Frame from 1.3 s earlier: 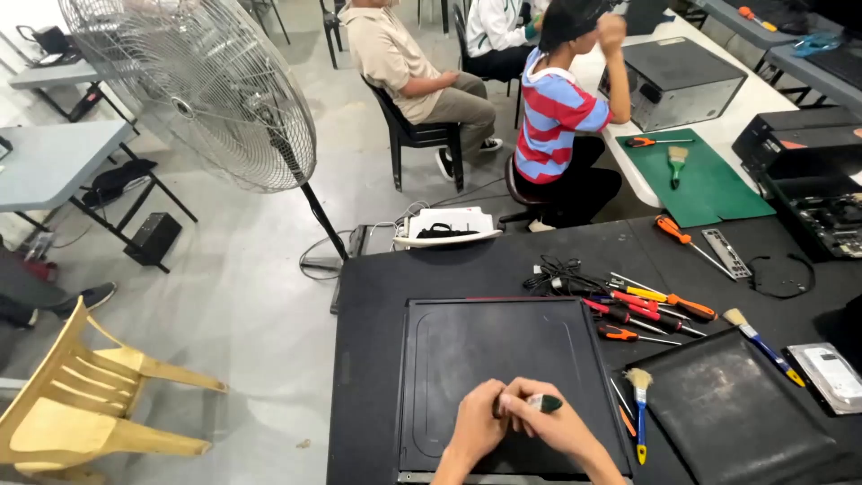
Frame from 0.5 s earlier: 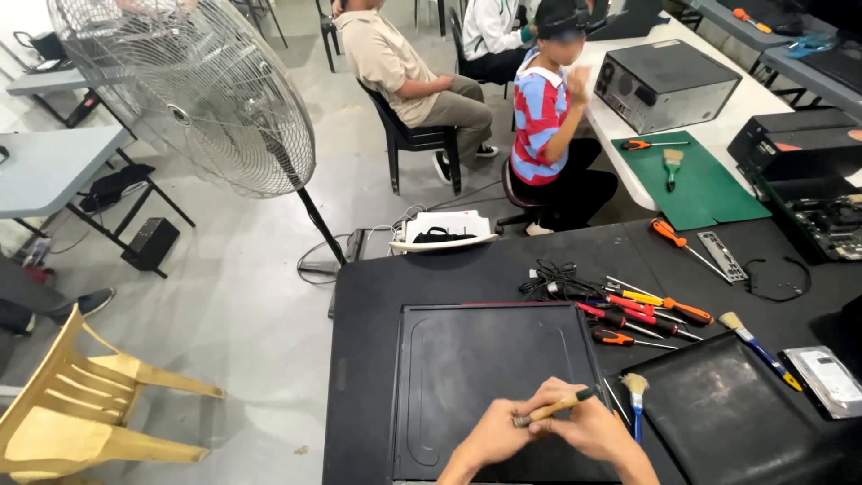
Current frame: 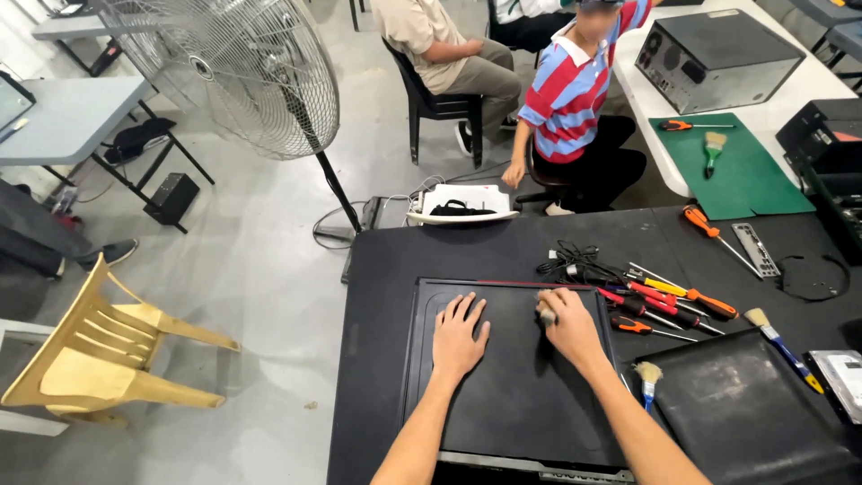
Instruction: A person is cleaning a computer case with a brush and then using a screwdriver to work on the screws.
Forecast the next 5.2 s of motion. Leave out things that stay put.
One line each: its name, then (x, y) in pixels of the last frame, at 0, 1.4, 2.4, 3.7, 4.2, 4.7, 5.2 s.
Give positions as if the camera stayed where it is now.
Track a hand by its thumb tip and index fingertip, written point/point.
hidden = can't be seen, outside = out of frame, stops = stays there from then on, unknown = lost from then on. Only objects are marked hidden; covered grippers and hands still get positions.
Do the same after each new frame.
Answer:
wooden paintbrush with green tip: (545, 313) (509, 350) (559, 315) (472, 271) (487, 279) (567, 261) (429, 269)
left hand: (486, 323)/(485, 303) (473, 320)/(481, 307) (435, 312)/(410, 295) (434, 315)/(409, 298) (452, 320)/(411, 296) (454, 317)/(412, 296) (459, 325)/(410, 297)
right hand: (540, 310)/(539, 297) (489, 351)/(489, 352) (549, 309)/(548, 319) (472, 277)/(479, 279) (474, 284)/(473, 279) (566, 275)/(575, 277) (422, 271)/(431, 278)

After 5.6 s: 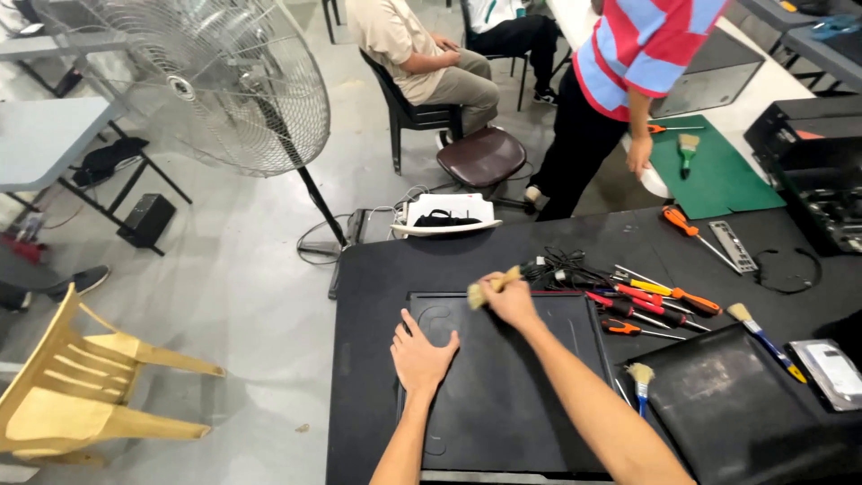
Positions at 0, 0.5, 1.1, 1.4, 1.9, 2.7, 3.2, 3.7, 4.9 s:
wooden paintbrush with green tip: (498, 283) (541, 270) (451, 291) (630, 286) (612, 448) (445, 325) (442, 378) (463, 355) outside
left hand: (455, 337)/(404, 312) (454, 335)/(404, 313) (456, 340)/(404, 314) (455, 337)/(405, 313) (454, 333)/(406, 311) (383, 342)/(398, 327) (406, 350)/(400, 326) stops
right hand: (482, 283)/(481, 280) (547, 285)/(554, 287) (439, 291)/(438, 287) (620, 280)/(627, 291) (599, 454)/(611, 468) (429, 329)/(430, 339) (431, 392)/(441, 393) (468, 363)/(475, 354) outside

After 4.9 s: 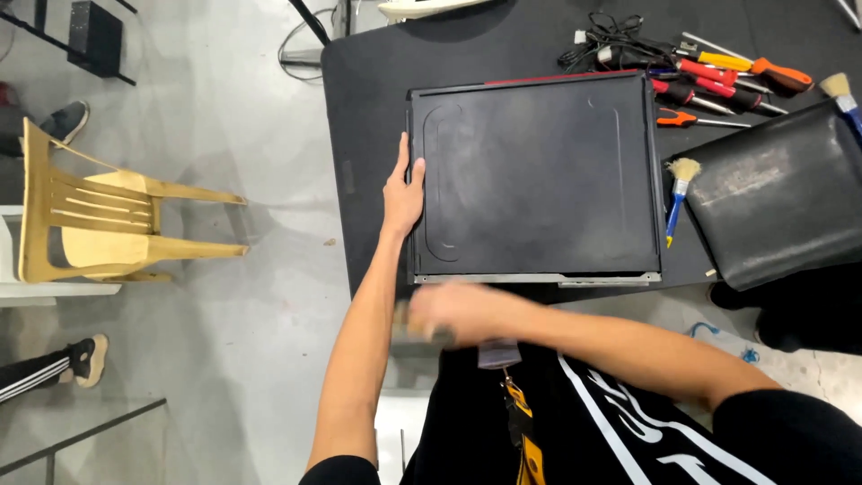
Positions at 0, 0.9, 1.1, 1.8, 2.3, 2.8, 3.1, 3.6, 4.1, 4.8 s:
wooden paintbrush with green tip: (418, 323) (465, 261) (472, 258) (531, 289) (772, 214) (756, 233) (735, 273) (629, 362) (628, 366) (708, 216)
left hand: (419, 159)/(403, 132) (421, 156)/(403, 130) (420, 158)/(403, 132) (423, 155)/(405, 132) (448, 207)/(449, 197) (577, 272)/(573, 265) (584, 271)/(578, 272) (581, 272)/(581, 271) (602, 270)/(598, 269) (609, 264)/(600, 265)
right hand: (427, 339)/(422, 336) (466, 279)/(470, 274) (463, 267)/(470, 263) (522, 316)/(527, 305) (734, 222)/(728, 223) (723, 246)/(725, 238) (708, 285)/(707, 284) (608, 369)/(601, 367) (607, 370)/(603, 370) (667, 231)/(683, 206)

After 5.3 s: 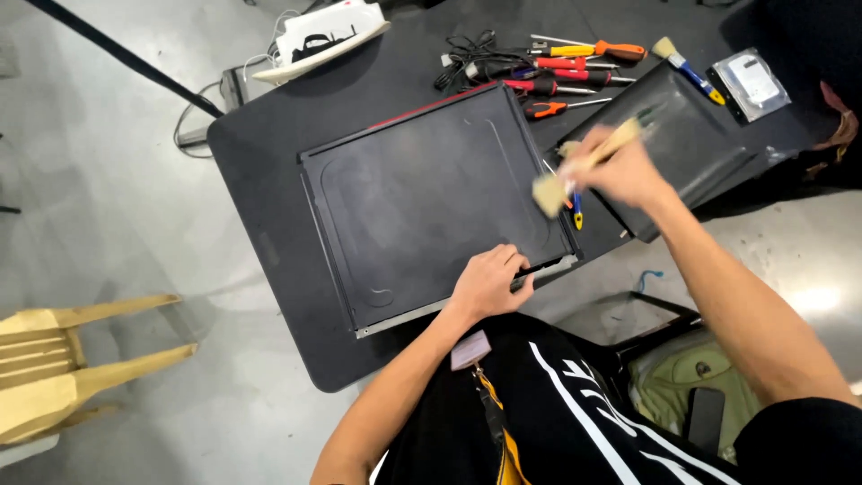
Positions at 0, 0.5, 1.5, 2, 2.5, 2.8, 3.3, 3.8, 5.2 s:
wooden paintbrush with green tip: (593, 159) (526, 105) (317, 157) (352, 302) (424, 285) (651, 180) (601, 158) (611, 173) (611, 173)
black computer case side panel: (434, 203) (434, 203) (434, 203) (434, 203) (434, 203) (434, 203) (435, 205) (431, 187) (459, 229)
left hand: (531, 275)/(522, 271) (352, 194)/(327, 179) (301, 196)/(296, 177) (309, 193)/(299, 172) (321, 192)/(302, 170) (334, 197)/(321, 177) (533, 274)/(524, 266) (539, 231)/(524, 226) (369, 340)/(402, 353)
right hand: (564, 178)/(576, 161) (517, 121)/(520, 110) (312, 151)/(323, 157) (346, 309)/(354, 310) (404, 286)/(424, 293) (639, 189)/(641, 188) (609, 164)/(632, 156) (616, 195)/(586, 199) (539, 181)/(547, 201)

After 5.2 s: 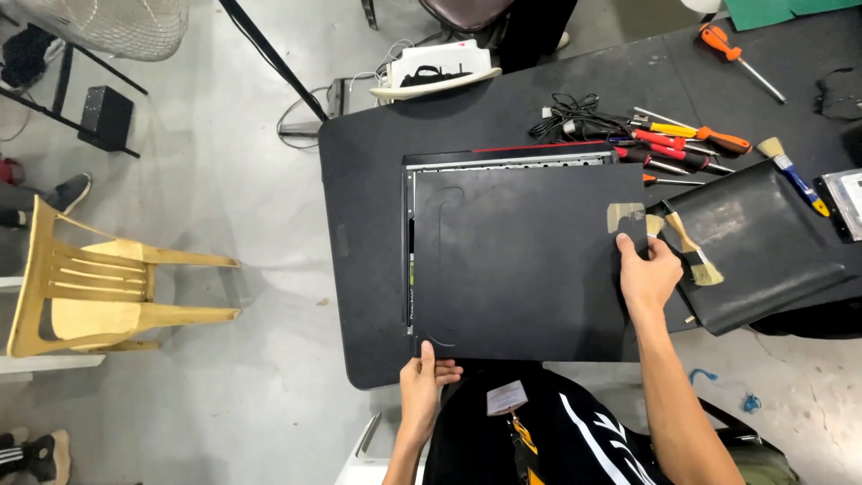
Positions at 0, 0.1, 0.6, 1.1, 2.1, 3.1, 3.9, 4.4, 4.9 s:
black computer case side panel: (528, 263) (525, 256) (517, 249) (521, 247) (518, 244) (512, 248) stops
blue paintbrush with yellow tip: (653, 229) (653, 229) (653, 229) (653, 229) (643, 258) (596, 217) (545, 194) (433, 167) (651, 118)
left hand: (424, 341)/(449, 362) (425, 337)/(451, 359) (421, 329)/(452, 355) (437, 343)/(397, 308) (444, 297)/(399, 272) (466, 228)/(387, 203) (535, 222)/(526, 193) (441, 206)/(388, 200) (441, 198)/(398, 211)
right hand: (623, 236)/(627, 257) (625, 229)/(629, 251) (602, 237)/(615, 220) (606, 346)/(642, 268) (634, 272)/(647, 277) (613, 203)/(626, 216) (522, 191)/(528, 199) (426, 172)/(430, 163) (646, 133)/(650, 125)

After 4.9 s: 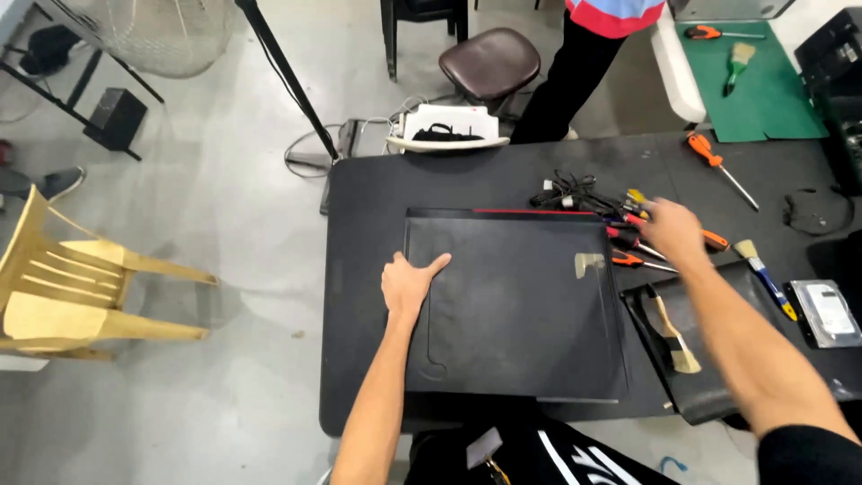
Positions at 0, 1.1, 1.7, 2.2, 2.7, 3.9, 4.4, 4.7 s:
blue paintbrush with yellow tip: (646, 210) (696, 260) (691, 306) (698, 304) (663, 337) (631, 290) (572, 190) (404, 216)
left hand: (448, 255)/(403, 261) (484, 249)/(457, 217) (561, 246)/(551, 216) (559, 248)/(548, 217) (542, 256)/(521, 243) (431, 255)/(374, 263) (413, 278)/(384, 310) (413, 277)/(384, 309)
right hand: (641, 222)/(645, 215) (674, 252)/(679, 265) (661, 301)/(670, 307) (659, 292)/(660, 299) (648, 341)/(635, 338) (632, 298)/(633, 288) (568, 194)/(574, 197) (394, 213)/(394, 213)

